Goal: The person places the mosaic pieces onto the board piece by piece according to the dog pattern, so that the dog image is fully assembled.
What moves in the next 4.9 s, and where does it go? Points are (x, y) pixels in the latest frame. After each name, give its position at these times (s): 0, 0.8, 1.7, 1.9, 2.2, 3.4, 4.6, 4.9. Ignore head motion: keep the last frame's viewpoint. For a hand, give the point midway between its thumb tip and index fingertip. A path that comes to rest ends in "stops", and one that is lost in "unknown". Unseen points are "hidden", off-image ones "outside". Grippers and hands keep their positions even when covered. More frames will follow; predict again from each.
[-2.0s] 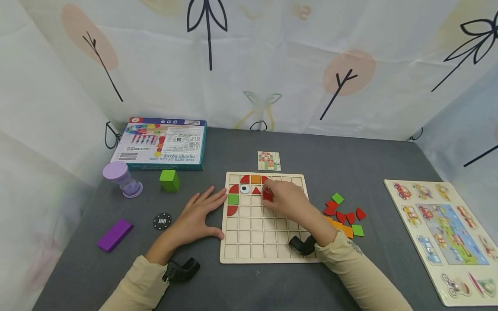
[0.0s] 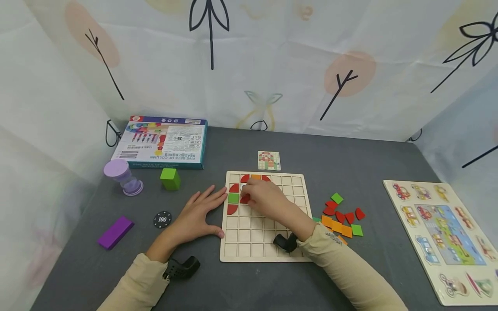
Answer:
red quarter-circle tile: (328, 212) (328, 212) (328, 208) (327, 206) (328, 207) (245, 208) stops
right hand: (241, 201) (329, 206) (325, 211) (325, 210) (325, 210) (244, 210) (328, 206) (315, 202)

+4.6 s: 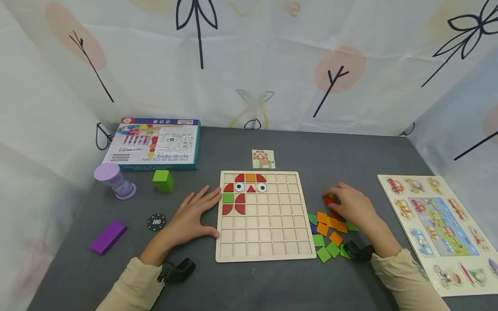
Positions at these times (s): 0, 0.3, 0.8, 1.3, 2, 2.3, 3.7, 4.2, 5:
red quarter-circle tile: (328, 200) (318, 196) (268, 194) (262, 197) stops
red quarter-circle tile: (345, 213) (345, 213) (345, 213) (345, 213) (345, 212) (346, 212) (265, 207) stops
right hand: (323, 202) (310, 200) (261, 197) (256, 198) (316, 201) (341, 213) (260, 211) (257, 210) (327, 194)

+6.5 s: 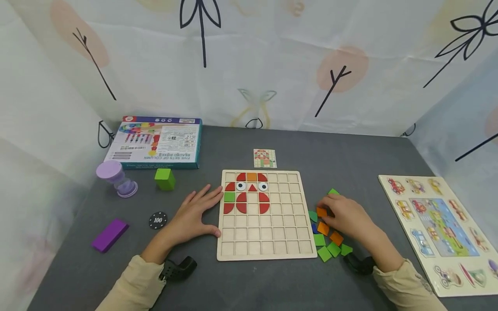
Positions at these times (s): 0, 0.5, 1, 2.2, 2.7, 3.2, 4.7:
orange square tile: (321, 212) (292, 199) (252, 208) stops
green square tile: (333, 192) (333, 192) (333, 192) hidden (327, 192) (259, 215) (254, 220)
right hand: (317, 214) (287, 204) (248, 210) (312, 188) (320, 195) (254, 218) (313, 221)

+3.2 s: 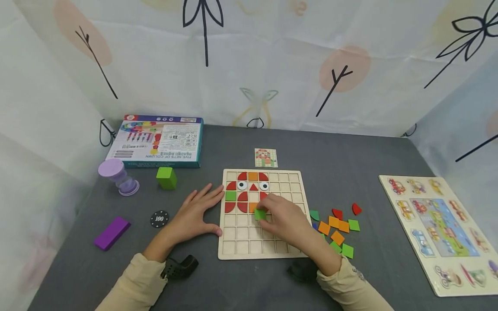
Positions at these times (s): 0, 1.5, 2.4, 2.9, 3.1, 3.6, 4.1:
green square tile: (320, 239) (320, 239) (316, 236) (259, 232) stops
right hand: (255, 217) (314, 221) (311, 241) (257, 235) (253, 235) (262, 234) (321, 259)

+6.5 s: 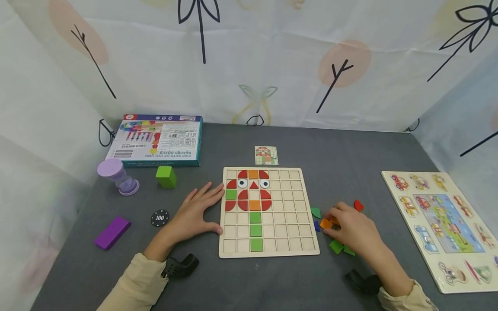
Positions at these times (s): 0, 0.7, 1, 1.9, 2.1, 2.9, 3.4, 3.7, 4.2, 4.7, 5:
orange square tile: (326, 224) (276, 216) (269, 217) stops
orange square tile: (335, 219) (335, 219) (335, 219) (335, 216) (335, 216) (274, 227) (269, 229) stops
orange square tile: (345, 223) (345, 223) (345, 223) (345, 223) (345, 223) (345, 223) (345, 223) (345, 223) (345, 222) (325, 218) (292, 217)
right hand: (321, 228) (272, 219) (264, 220) (326, 217) (329, 219) (267, 230) (261, 233) (269, 230) (338, 227) (318, 221) (285, 220)

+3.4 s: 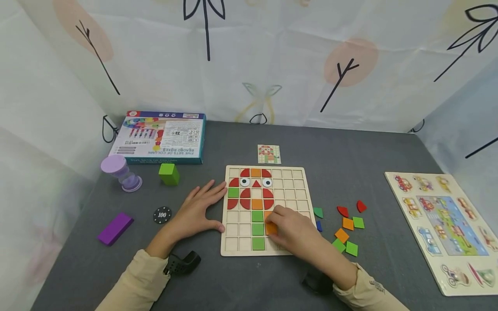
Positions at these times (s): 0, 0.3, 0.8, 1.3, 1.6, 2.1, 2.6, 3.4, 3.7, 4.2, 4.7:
orange square tile: (348, 223) (348, 223) (348, 223) (328, 218) (294, 216) (282, 216) stops
orange square tile: (342, 235) (342, 235) (342, 235) (342, 235) (342, 235) (342, 235) (341, 234) (340, 232) (311, 226) (286, 229) (283, 229)
right hand: (263, 232) (271, 229) (341, 227) (320, 221) (287, 219) (277, 219) (308, 222) (333, 237) (306, 230) (279, 232) (279, 232)

